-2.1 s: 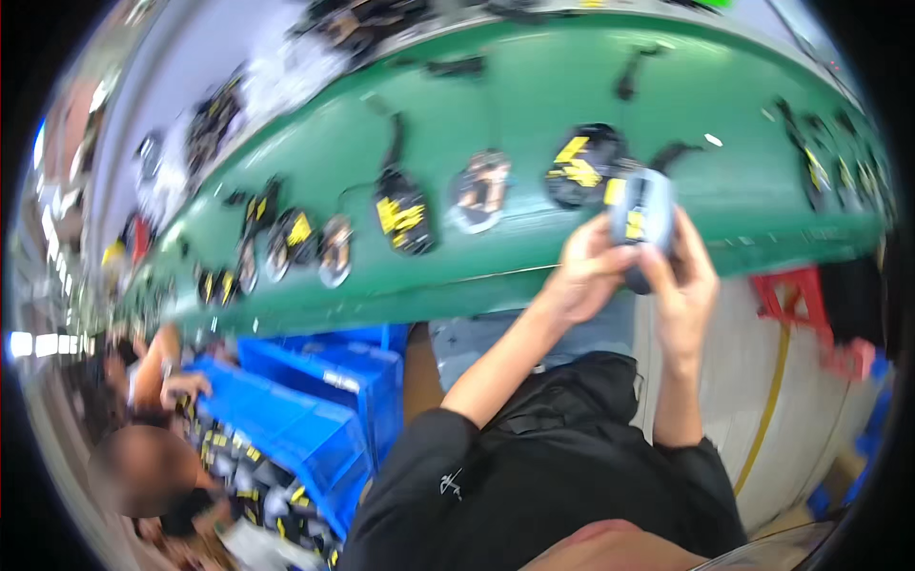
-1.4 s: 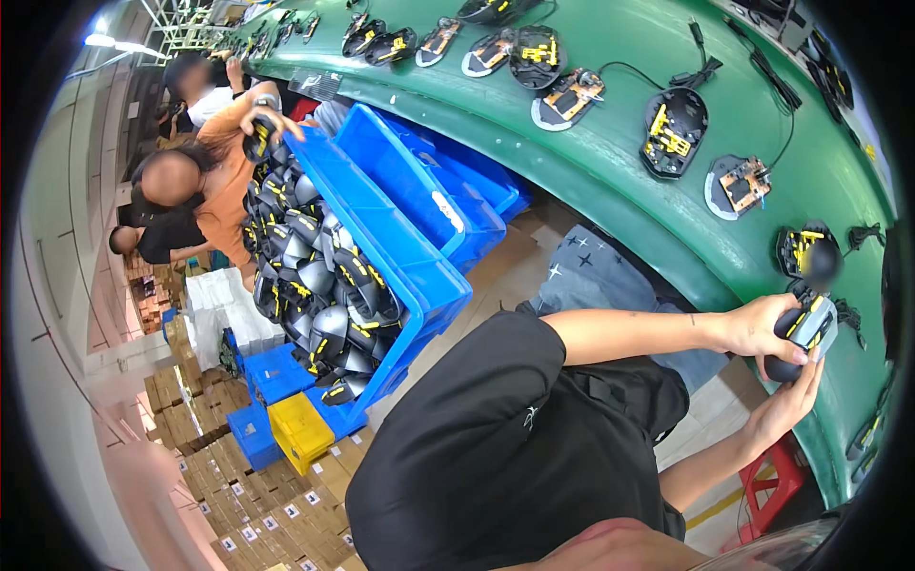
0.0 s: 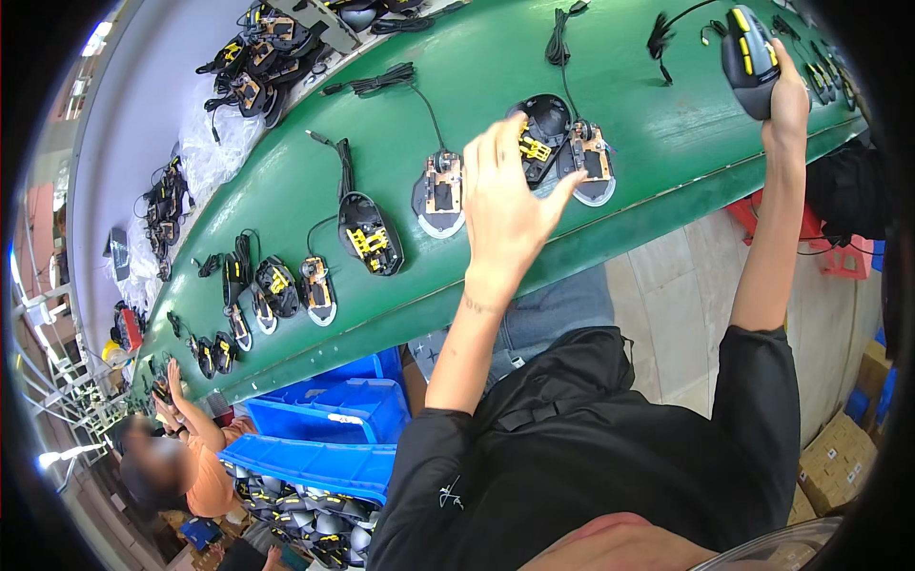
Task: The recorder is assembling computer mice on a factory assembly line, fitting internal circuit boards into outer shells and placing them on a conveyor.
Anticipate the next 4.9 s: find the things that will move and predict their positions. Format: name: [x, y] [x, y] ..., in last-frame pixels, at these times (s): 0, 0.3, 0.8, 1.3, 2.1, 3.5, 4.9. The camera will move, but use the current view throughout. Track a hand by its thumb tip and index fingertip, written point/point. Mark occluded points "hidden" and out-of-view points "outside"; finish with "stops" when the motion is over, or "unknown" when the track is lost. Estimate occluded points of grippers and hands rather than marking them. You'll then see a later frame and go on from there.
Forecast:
black and grey wired mouse: [751, 60] [709, 98] [714, 109] stops
black and yellow mouse top shell: [540, 138] [537, 135] [655, 104] [674, 122] [674, 122] [674, 122] [548, 221]
wired mouse base with circuit board: [589, 163] [589, 163] [589, 163] [599, 207] [524, 272] [481, 275] [446, 279]
left hand: [573, 175]/[520, 114] [552, 167]/[506, 102] [596, 179]/[521, 123] [605, 216]/[562, 180] [515, 222]/[543, 202] [470, 220]/[512, 199] [445, 213]/[495, 202]
right hand: [778, 43]/[758, 34] [725, 78]/[724, 83] [670, 111]/[668, 103] [601, 182]/[601, 163] [565, 236]/[559, 219] [528, 277]/[511, 265] [546, 217]/[567, 176]

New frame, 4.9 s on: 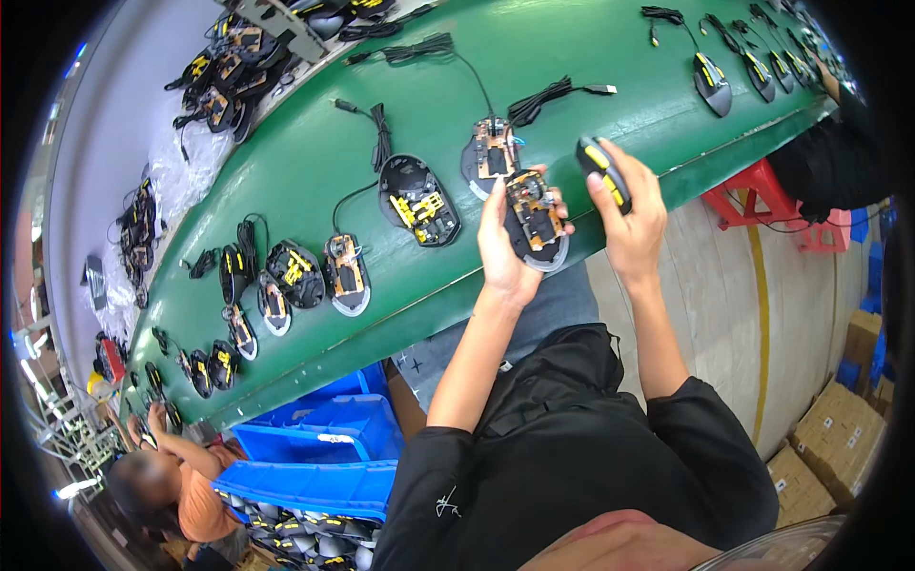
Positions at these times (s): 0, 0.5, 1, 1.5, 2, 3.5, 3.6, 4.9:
black and yellow mouse top shell: [605, 176] [549, 213] [524, 215] [531, 232] [526, 255] [634, 98] stops
wired mouse base with circuit board: [535, 220] [533, 221] [522, 229] [533, 244] [528, 243] hidden hidden hidden
wired mouse base with circuit board: [490, 154] [490, 154] [490, 154] [490, 154] [490, 154] [489, 256] [481, 256] [463, 289]
left hand: [498, 180]/[544, 169] [500, 183]/[540, 173] [550, 219]/[525, 172] [503, 212]/[523, 189] [501, 247]/[518, 212] [454, 217]/[466, 201] [453, 222]/[471, 205] [423, 257]/[453, 226]
right hand: [596, 177]/[609, 142] [536, 233]/[558, 182] [524, 256]/[570, 174] [551, 257]/[557, 208] [541, 278]/[553, 229] [483, 229]/[478, 185] [479, 232]/[476, 187] [492, 292]/[484, 286]

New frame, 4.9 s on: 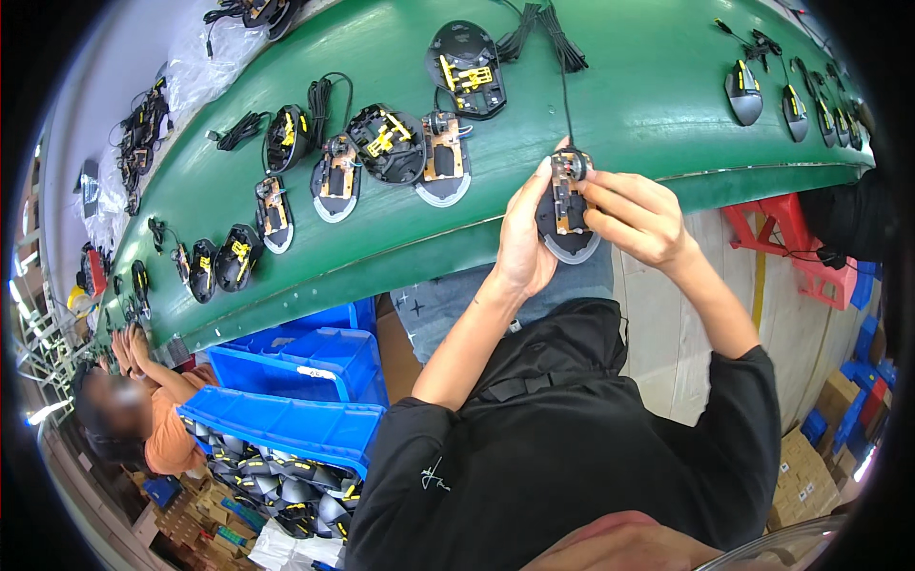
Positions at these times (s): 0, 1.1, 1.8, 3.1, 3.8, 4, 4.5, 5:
black and yellow mouse top shell: [466, 69] [538, 170] [529, 183] [539, 181] [557, 151] [538, 170] [651, 81] [683, 97]
wired mouse base with circuit board: [569, 207] [527, 184] [524, 190] [531, 197] [555, 168] [537, 170] hidden hidden
left hand: [541, 163]/[570, 143] [499, 127]/[546, 114] [483, 150]/[535, 104] [569, 233]/[538, 170] [578, 200]/[552, 163] [556, 215]/[525, 165] [512, 208]/[469, 147] [415, 178]/[407, 160]
right hand: [602, 216]/[601, 206] [577, 209]/[561, 145] [534, 189]/[552, 137] [609, 138]/[579, 155] [616, 102]/[577, 112] [598, 135]/[566, 112] [687, 61]/[663, 52] [692, 68]/[706, 71]

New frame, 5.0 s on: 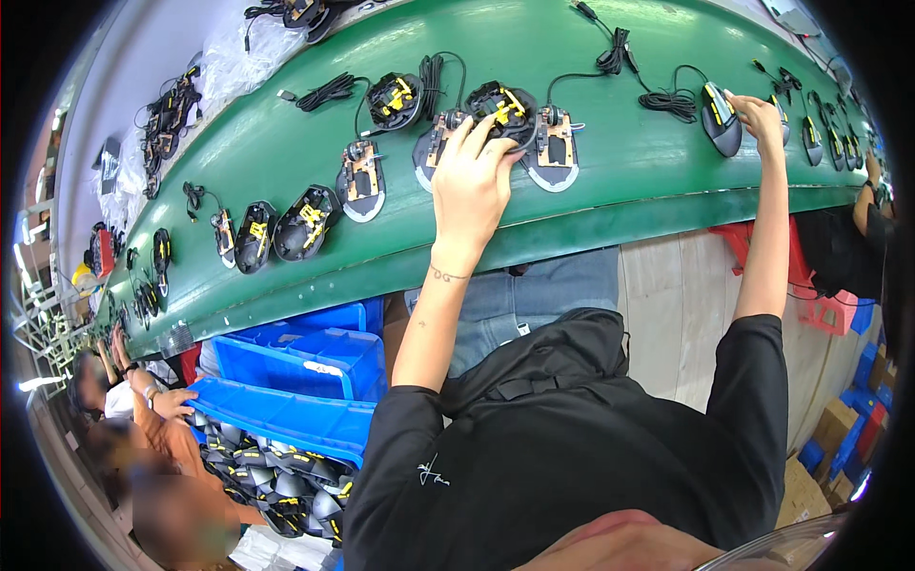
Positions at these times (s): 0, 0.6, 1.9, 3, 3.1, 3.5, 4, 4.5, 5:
black and yellow mouse top shell: [500, 114] [629, 130] [607, 144] [607, 144] [626, 143] [470, 214] [462, 220] [465, 242] [490, 237]
wired mouse base with circuit board: [552, 148] [559, 137] [523, 223] [494, 215] [500, 214] [481, 218] [482, 227] [489, 226] [508, 227]
left hand: [517, 158]/[513, 139] [577, 159]/[523, 115] [476, 180]/[530, 163] [461, 172]/[511, 164] [462, 169]/[512, 163] [455, 171]/[501, 154] [459, 199]/[505, 161] [480, 218]/[485, 197] [531, 277]/[502, 197]
right hand: [730, 95]/[740, 98] [606, 131]/[639, 105] [543, 192]/[558, 165] [604, 170]/[612, 144] [627, 142]/[646, 113] [492, 224]/[497, 174] [483, 248]/[490, 193] [508, 227]/[512, 189] [537, 218]/[543, 188]

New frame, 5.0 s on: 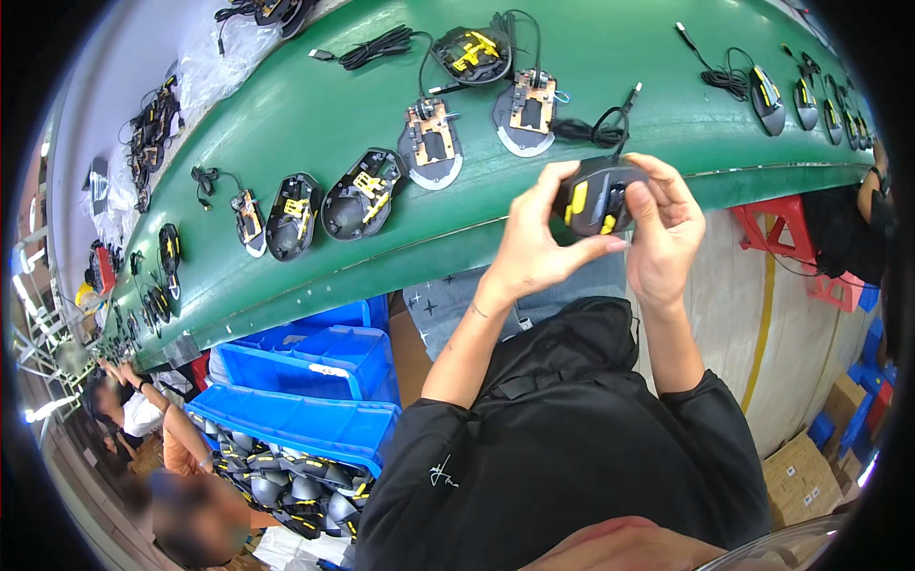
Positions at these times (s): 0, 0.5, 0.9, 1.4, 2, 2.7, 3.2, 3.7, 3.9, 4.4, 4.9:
black and yellow mouse top shell: [600, 198] [708, 73] [689, 101] stops
black and yellow mouse top shell: [472, 56] [472, 56] [472, 56] [472, 56] [472, 56] [482, 41] [543, 201] [595, 169] [587, 173] [481, 200] [488, 201]
wired mouse base with circuit board: [528, 113] [528, 113] [540, 100] [535, 194] [518, 202] [493, 226] [485, 220] [461, 226] [447, 229] [439, 230] [418, 243]
left hand: [621, 244]/[585, 162] [599, 165]/[556, 118] [560, 129]/[498, 91] [489, 150]/[536, 136] [482, 161]/[536, 140] [484, 161]/[535, 157] [475, 164]/[519, 153] [446, 167]/[492, 155] [431, 167]/[481, 151] [429, 172]/[469, 150] [433, 181]/[468, 134]
right hand: [632, 182]/[632, 154] [718, 22]/[701, 45] [702, 48]/[708, 50] [557, 180]/[556, 150] [557, 213]/[547, 199] [511, 18]/outside [541, 230]/[565, 162] [604, 142]/[612, 105] [632, 162]/[585, 109] [475, 216]/[473, 147] [471, 221]/[491, 155]

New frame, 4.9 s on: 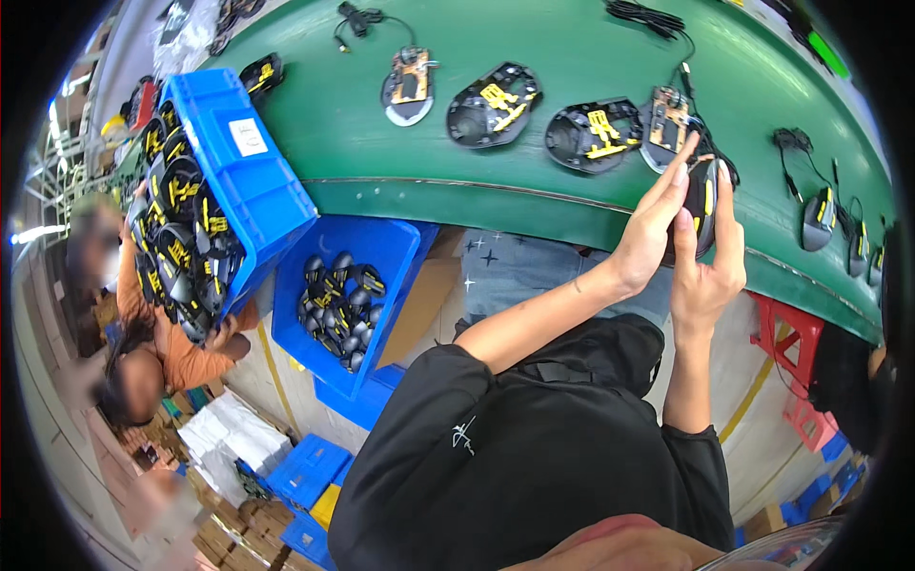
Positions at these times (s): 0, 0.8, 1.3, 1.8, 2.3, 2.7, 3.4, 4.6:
black and yellow mouse top shell: [701, 204] [670, 205] [663, 193] [681, 221] [670, 216] [672, 218] [798, 181] [805, 229]
wired mouse base with circuit board: [686, 211] [651, 213] [646, 202] [676, 216] [657, 214] [657, 217] hidden hidden
wired mouse base with circuit board: [666, 128] [666, 128] [666, 128] [666, 128] [666, 128] [666, 128] [666, 128] [624, 218]
left hand: [675, 162]/[694, 141] [645, 161]/[675, 138] [681, 198]/[674, 147] [675, 228]/[683, 199] [634, 188]/[656, 185] [659, 263]/[666, 176] [669, 249]/[679, 175] [614, 149]/[669, 172]
right hand: [678, 211]/[723, 174] [655, 213]/[700, 171] [643, 223]/[699, 162] [702, 230]/[696, 202] [646, 252]/[683, 213] [682, 217]/[686, 199] [847, 160]/[831, 132] [663, 222]/[691, 182]

